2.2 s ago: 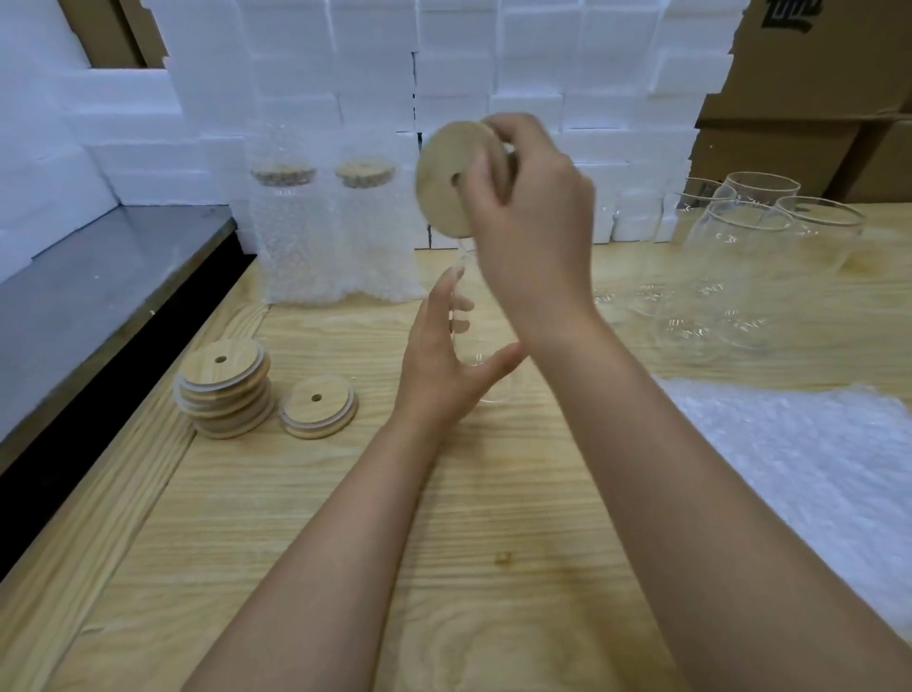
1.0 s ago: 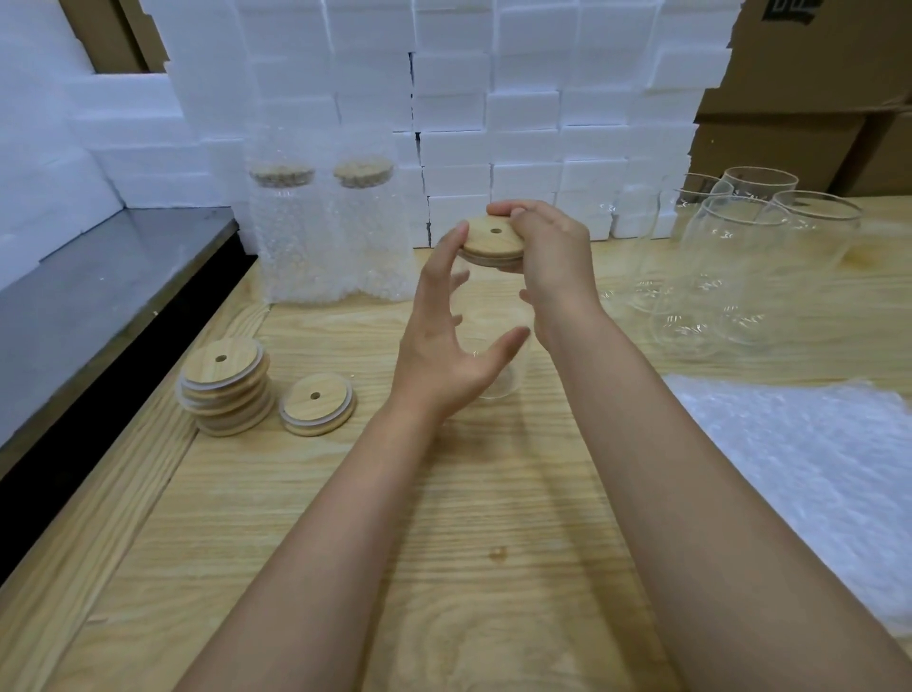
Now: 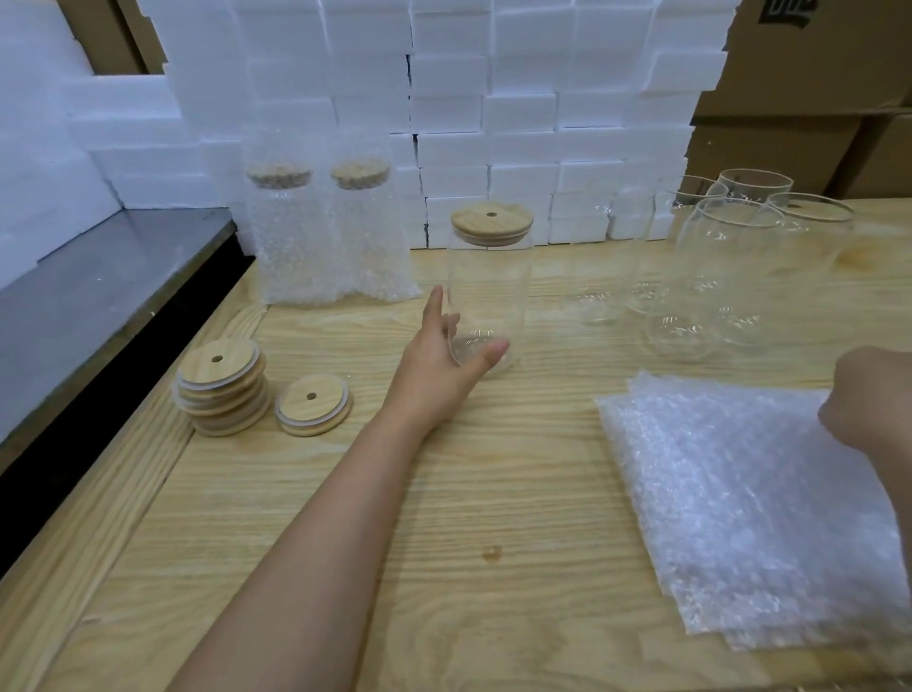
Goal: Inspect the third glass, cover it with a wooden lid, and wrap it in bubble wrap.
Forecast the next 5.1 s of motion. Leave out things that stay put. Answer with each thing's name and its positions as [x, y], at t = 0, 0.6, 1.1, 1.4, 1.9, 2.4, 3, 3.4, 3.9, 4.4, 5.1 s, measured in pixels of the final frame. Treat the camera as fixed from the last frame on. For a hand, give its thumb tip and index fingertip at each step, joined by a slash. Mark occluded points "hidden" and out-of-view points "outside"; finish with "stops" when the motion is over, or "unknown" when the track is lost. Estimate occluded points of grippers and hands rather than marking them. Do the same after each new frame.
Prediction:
clear drinking glass: [487, 297] [489, 294] [489, 294] [489, 294] [489, 294] [489, 294] [553, 225] [557, 264] [546, 272] [528, 280] [520, 265]
round wooden lid: [492, 220] [491, 221] [491, 221] [491, 221] [491, 221] [491, 221] [618, 134] [617, 189] [577, 194] [543, 195] [538, 175]
bubble wrap pouch: [762, 492] [566, 451] [525, 459] [525, 466] [524, 477] [527, 468] [536, 465] [543, 464] [521, 470] [534, 457] [505, 360]
left hand: [507, 333]/[436, 280] [430, 305]/[460, 292] [451, 318]/[462, 319] [439, 322]/[455, 304] [469, 355]/[488, 340] [469, 342]/[481, 343] [495, 358]/[491, 364] [495, 350]/[501, 342] [490, 333]/[487, 321] [492, 313]/[479, 287] [513, 381]/[477, 296]
right hand: [847, 420]/[851, 408] [544, 313]/[539, 299] [502, 367]/[492, 310] [526, 342]/[521, 349] [487, 357]/[516, 370] [469, 278]/[520, 191] [577, 170]/[634, 142] [589, 205]/[626, 197] [546, 224]/[596, 192] [521, 233]/[562, 189] [514, 223]/[559, 160]

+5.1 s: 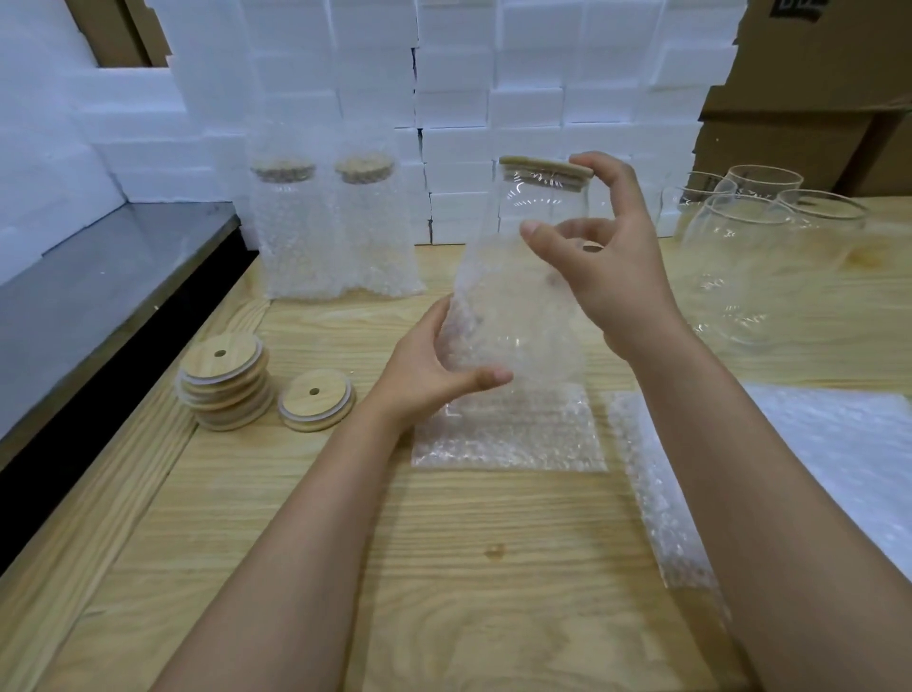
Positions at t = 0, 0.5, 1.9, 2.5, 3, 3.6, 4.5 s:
clear drinking glass: [526, 261] [507, 283] [503, 289] [488, 279] [501, 270] [497, 282] [495, 283]
round wooden lid: [544, 170] [509, 195] [510, 202] [492, 194] [505, 185] [495, 195] [502, 200]
bubble wrap pouch: [510, 357] [507, 336] [511, 298] [490, 265] [506, 262] [517, 269] [497, 265]
left hand: [517, 378]/[481, 292] [517, 302]/[485, 261] [513, 350]/[490, 309] [515, 329]/[472, 266] [526, 338]/[466, 240] [508, 318]/[483, 292] [454, 291]/[452, 271]
right hand: [520, 218]/[566, 154] [493, 249]/[533, 177] [576, 225]/[580, 219] [586, 230]/[563, 221] [460, 286]/[506, 252] [507, 295]/[497, 269] [477, 318]/[517, 242]

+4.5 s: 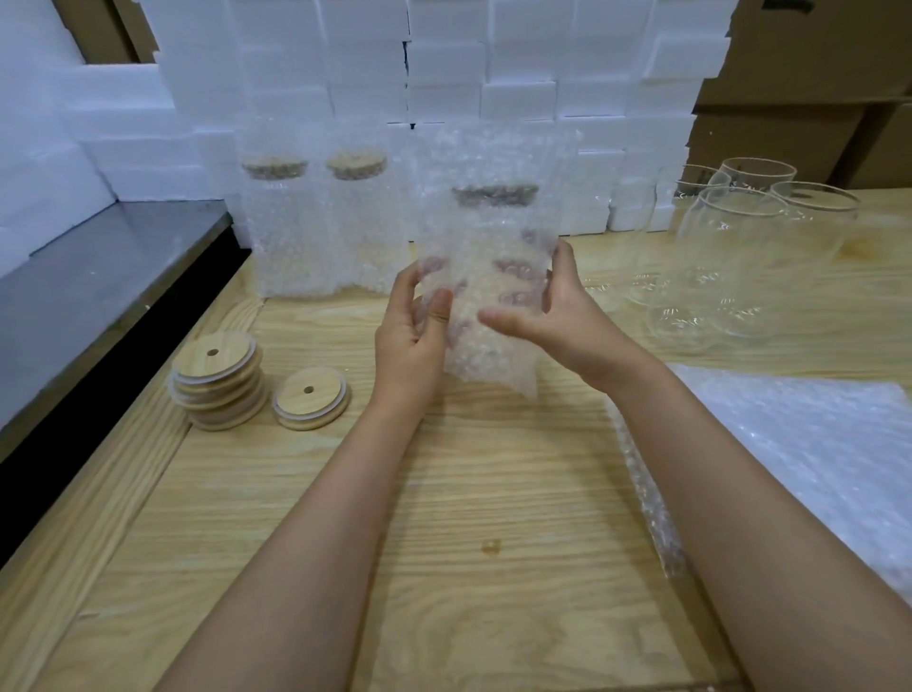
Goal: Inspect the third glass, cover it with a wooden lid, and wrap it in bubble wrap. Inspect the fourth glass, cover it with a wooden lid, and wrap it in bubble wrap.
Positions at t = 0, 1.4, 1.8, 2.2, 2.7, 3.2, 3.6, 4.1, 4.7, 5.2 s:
clear drinking glass: [489, 278] [430, 220] stops
round wooden lid: [494, 194] [427, 161] stops
bubble wrap pouch: [490, 260] [430, 199] stops
clear drinking glass: [610, 244] [610, 244] [605, 244] [600, 244] [486, 291] [472, 284] [466, 307] [467, 313] [474, 323] [467, 312]
left hand: [448, 286]/[446, 266] [425, 332]/[433, 318] [427, 332]/[427, 311] [426, 331]/[427, 308] [519, 358]/[446, 258] [503, 344]/[438, 269] [486, 342]/[427, 268] [477, 334]/[434, 272] [483, 338]/[438, 268] [478, 330]/[425, 268]
right hand: [471, 313]/[511, 236] [402, 248]/[486, 186] [561, 194]/[598, 144] [595, 213]/[583, 182] [475, 273]/[465, 230] [440, 325]/[532, 235] [437, 352]/[502, 275] [428, 345]/[495, 277] [512, 263]/[510, 293] [417, 298]/[491, 259]

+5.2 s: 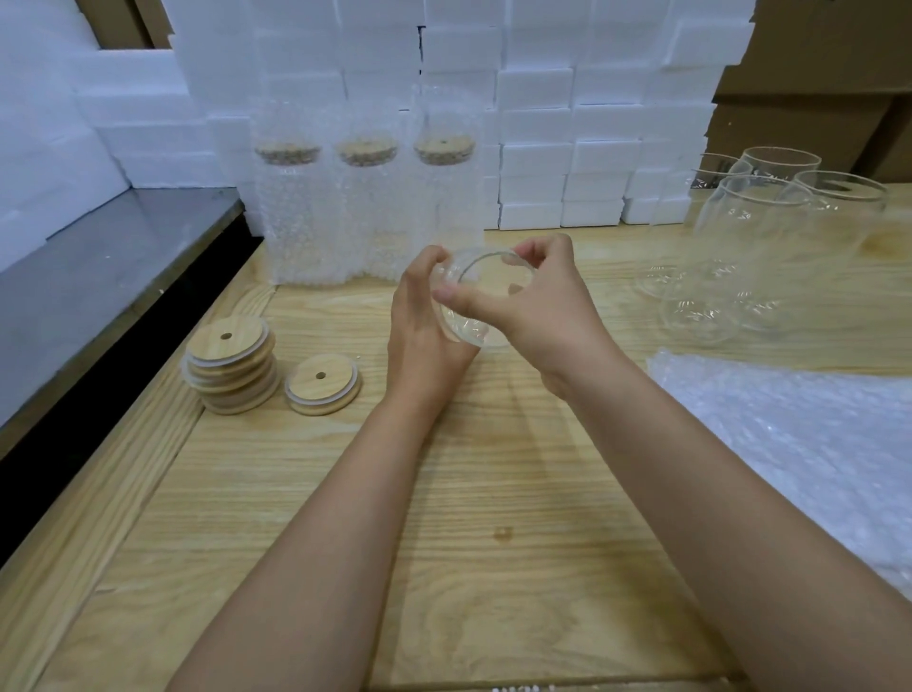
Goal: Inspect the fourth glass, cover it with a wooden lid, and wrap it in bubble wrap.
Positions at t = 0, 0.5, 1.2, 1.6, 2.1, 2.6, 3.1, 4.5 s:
clear drinking glass: [480, 300] [459, 287] [476, 292] [483, 294] [468, 292] [491, 262] [532, 270] [537, 293]
left hand: [491, 319]/[438, 255] [494, 317]/[423, 250] [501, 321]/[438, 252] [495, 323]/[440, 257] [500, 317]/[431, 256] [523, 319]/[451, 226] [547, 345]/[494, 244] [517, 318]/[506, 250]
right hand: [432, 283]/[506, 246] [467, 334]/[472, 240] [491, 231]/[501, 251] [430, 298]/[501, 241] [489, 331]/[485, 233] [480, 322]/[521, 240] [567, 238]/[539, 275] [564, 258]/[501, 314]

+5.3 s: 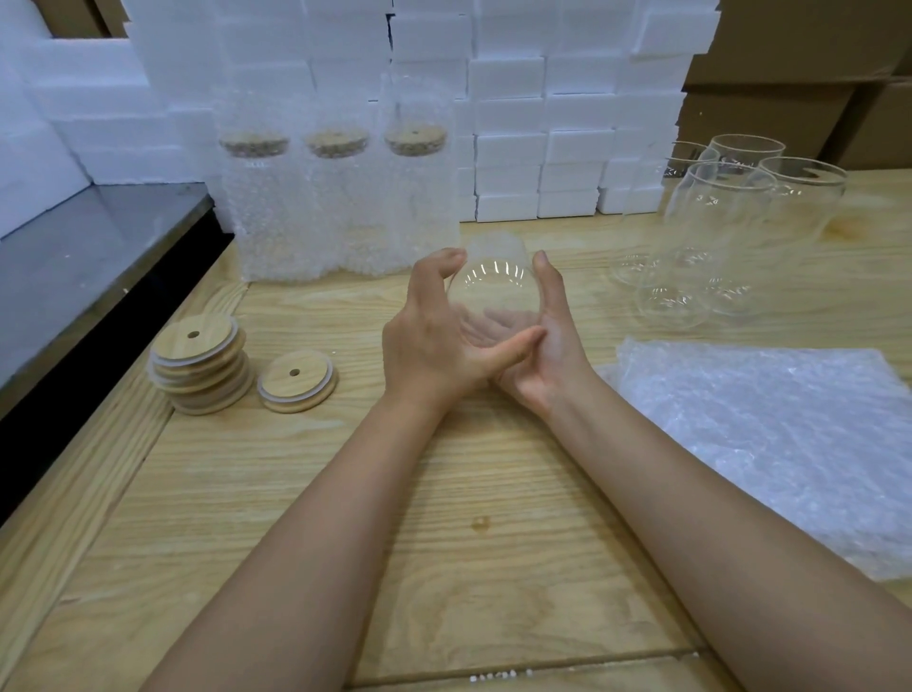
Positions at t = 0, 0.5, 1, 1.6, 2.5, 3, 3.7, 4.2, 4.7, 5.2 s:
clear drinking glass: [494, 288] [484, 291] [509, 280] [502, 277] [517, 275] [505, 277] [486, 262] [478, 251] stops
left hand: [542, 333]/[460, 256] [485, 261]/[454, 274] [532, 294]/[487, 237] [466, 224]/[473, 241] [504, 296]/[479, 229] [477, 284]/[465, 237] [445, 263]/[470, 253] [459, 260]/[439, 236] [410, 259]/[444, 258] [445, 261]/[454, 256]
right hand: [528, 251]/[472, 307] [519, 251]/[470, 282] [549, 251]/[460, 277] [546, 253]/[460, 254] [551, 248]/[496, 272] [552, 243]/[466, 271] [512, 254]/[498, 256] [496, 266]/[517, 262] [517, 269]/[495, 278] [526, 269]/[519, 277]

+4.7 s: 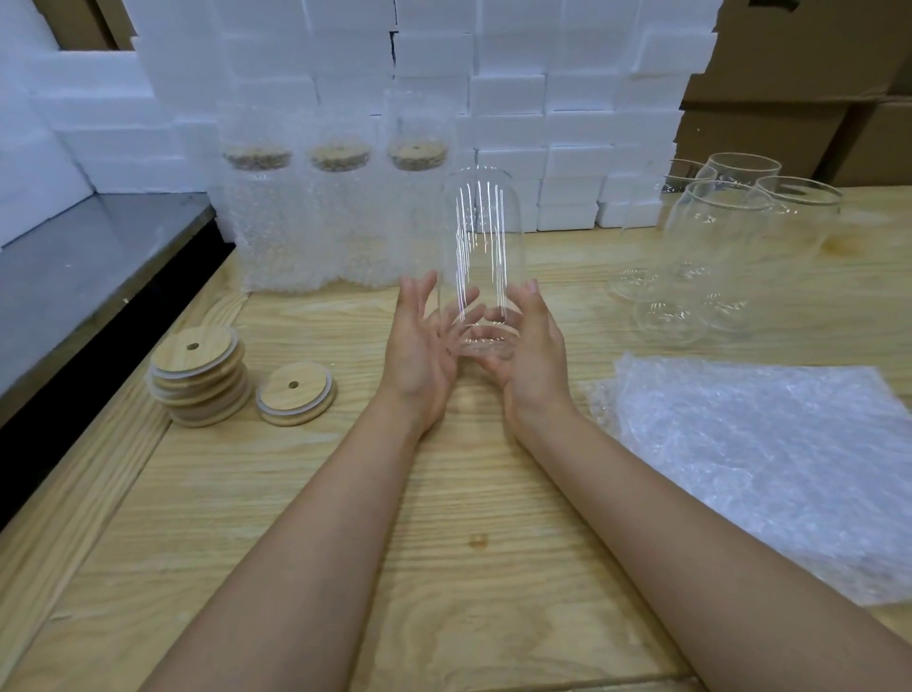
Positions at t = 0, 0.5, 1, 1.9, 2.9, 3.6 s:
left hand: [410, 273]/[444, 272] [445, 275]/[455, 270] [429, 255]/[431, 250] [449, 277]/[439, 280] [452, 272]/[461, 276] [422, 269]/[428, 261]
right hand: [517, 284]/[494, 293] [526, 284]/[519, 292] [490, 294]/[509, 285] [471, 293]/[515, 281] [530, 294]/[506, 295] [497, 296]/[515, 283]

